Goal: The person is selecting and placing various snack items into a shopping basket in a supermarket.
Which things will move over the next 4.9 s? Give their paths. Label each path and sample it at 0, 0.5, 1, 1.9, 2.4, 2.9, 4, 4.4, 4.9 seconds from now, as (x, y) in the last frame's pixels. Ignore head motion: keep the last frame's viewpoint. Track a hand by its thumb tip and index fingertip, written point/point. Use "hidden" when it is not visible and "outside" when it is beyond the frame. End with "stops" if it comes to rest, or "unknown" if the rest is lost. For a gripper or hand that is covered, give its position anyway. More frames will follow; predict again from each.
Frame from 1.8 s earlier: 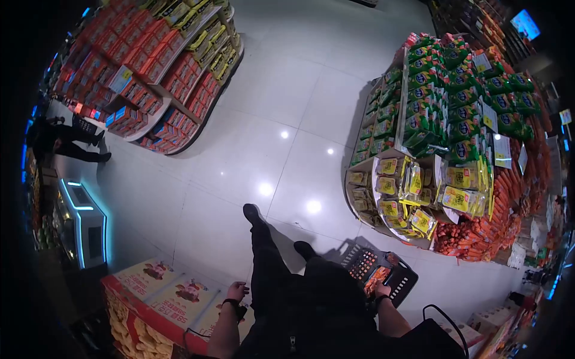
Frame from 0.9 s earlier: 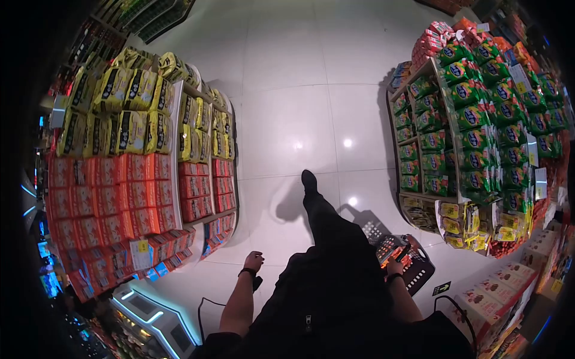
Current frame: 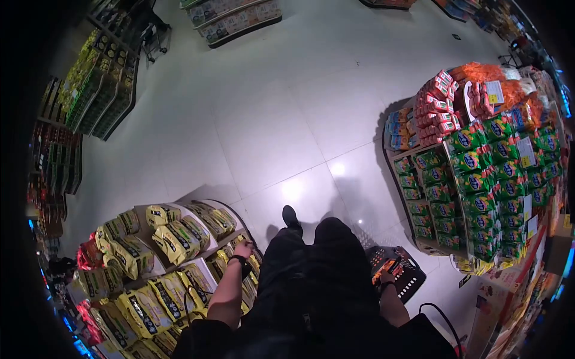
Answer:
black shopping basket with orange snack packets: (395, 273) (385, 234) (383, 190) (376, 124) (394, 177) (413, 226) (441, 279) (444, 282) (436, 271)
left hand: (250, 244)/(252, 243) (247, 151)/(249, 152) (286, 71)/(285, 75) (351, 41)/(348, 41) (376, 68)/(374, 69) (385, 84)/(384, 87) (416, 150)/(416, 145) (412, 166)/(408, 164) (407, 165)/(405, 162)
right hand: (381, 270)/(382, 274) (369, 209)/(367, 214) (372, 173)/(370, 179) (344, 101)/(341, 105) (377, 150)/(373, 155) (395, 211)/(391, 212) (429, 274)/(426, 274) (432, 276)/(429, 278) (429, 265)/(425, 269)

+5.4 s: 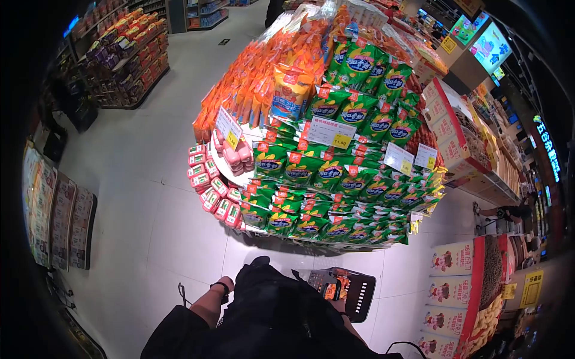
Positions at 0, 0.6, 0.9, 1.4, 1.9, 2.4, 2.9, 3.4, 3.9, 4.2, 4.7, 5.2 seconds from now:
black shopping basket with orange snack packets: (346, 293) (352, 298) (358, 299) (352, 303) (310, 305) (277, 304) (238, 291) (207, 273) (167, 252) (155, 246) (156, 248) (182, 273)
left hand: (235, 289)/(232, 290) (240, 282)/(238, 279) (240, 288)/(237, 287) (215, 321)/(216, 321) (191, 332)/(192, 332) (170, 345)/(171, 344) (139, 302)/(137, 303) (111, 250)/(109, 250) (96, 204)/(94, 203) (95, 199)/(95, 198) (102, 203)/(101, 202) (112, 206)/(110, 205)
right hand: (328, 300)/(332, 301) (329, 299)/(330, 302) (335, 299)/(336, 301) (332, 308)/(332, 308) (304, 310)/(307, 311) (270, 307)/(278, 307) (226, 295)/(236, 295) (199, 280)/(202, 284) (152, 257)/(159, 261) (139, 247)/(144, 252) (140, 250)/(145, 253) (161, 262)/(165, 265)

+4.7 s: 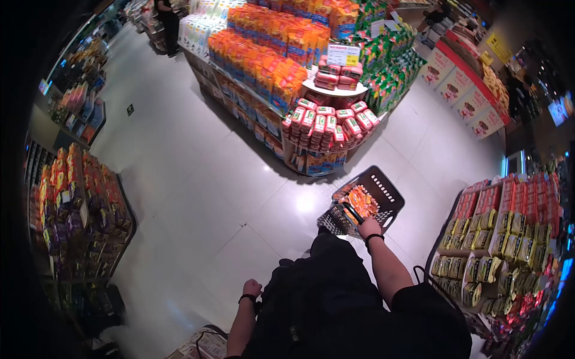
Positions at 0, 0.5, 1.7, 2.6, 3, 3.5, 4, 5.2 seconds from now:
black shopping basket with orange snack packets: (367, 201) (398, 183) (423, 129) (431, 108) (439, 101) (438, 97) (432, 103) (427, 117)
left hand: (260, 286)/(257, 287) (274, 268)/(271, 271) (346, 179)/(342, 183) (384, 156)/(380, 159) (398, 154)/(394, 158) (408, 167)/(405, 172) (415, 186)/(412, 191) (407, 225)/(408, 226)
right hand: (360, 225)/(362, 224) (381, 202)/(383, 201) (430, 153)/(429, 154) (430, 122)/(428, 124) (436, 108)/(435, 111) (435, 103)/(436, 105) (431, 109)/(432, 111) (431, 127)/(431, 127)

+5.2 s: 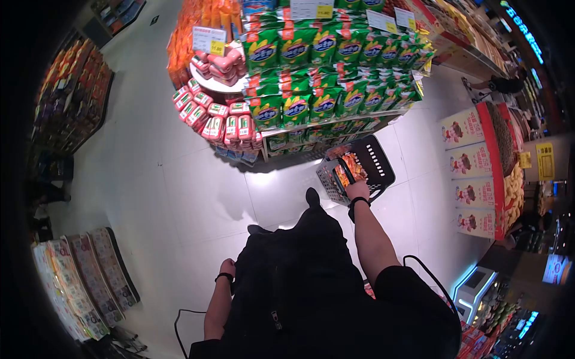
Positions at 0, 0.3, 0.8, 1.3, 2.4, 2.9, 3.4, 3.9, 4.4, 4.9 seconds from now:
black shopping basket with orange snack packets: (358, 169) (376, 162) (396, 161) (394, 163) (357, 171) (339, 180) (304, 191) (298, 199) (288, 200) (288, 200)
left hand: (232, 263)/(234, 264) (253, 241)/(251, 244) (275, 235)/(271, 237) (280, 231)/(278, 233) (259, 261)/(256, 263) (229, 285)/(228, 285) (207, 263)/(207, 264) (153, 219)/(152, 219) (131, 180)/(131, 179) (148, 179)/(150, 174)
right hand: (351, 186)/(355, 186) (375, 171)/(377, 172) (403, 155)/(404, 158) (400, 161)/(401, 164) (353, 188)/(356, 189) (319, 194)/(328, 200) (265, 215)/(270, 218) (261, 209)/(266, 210) (224, 226)/(231, 227) (177, 258)/(183, 261)

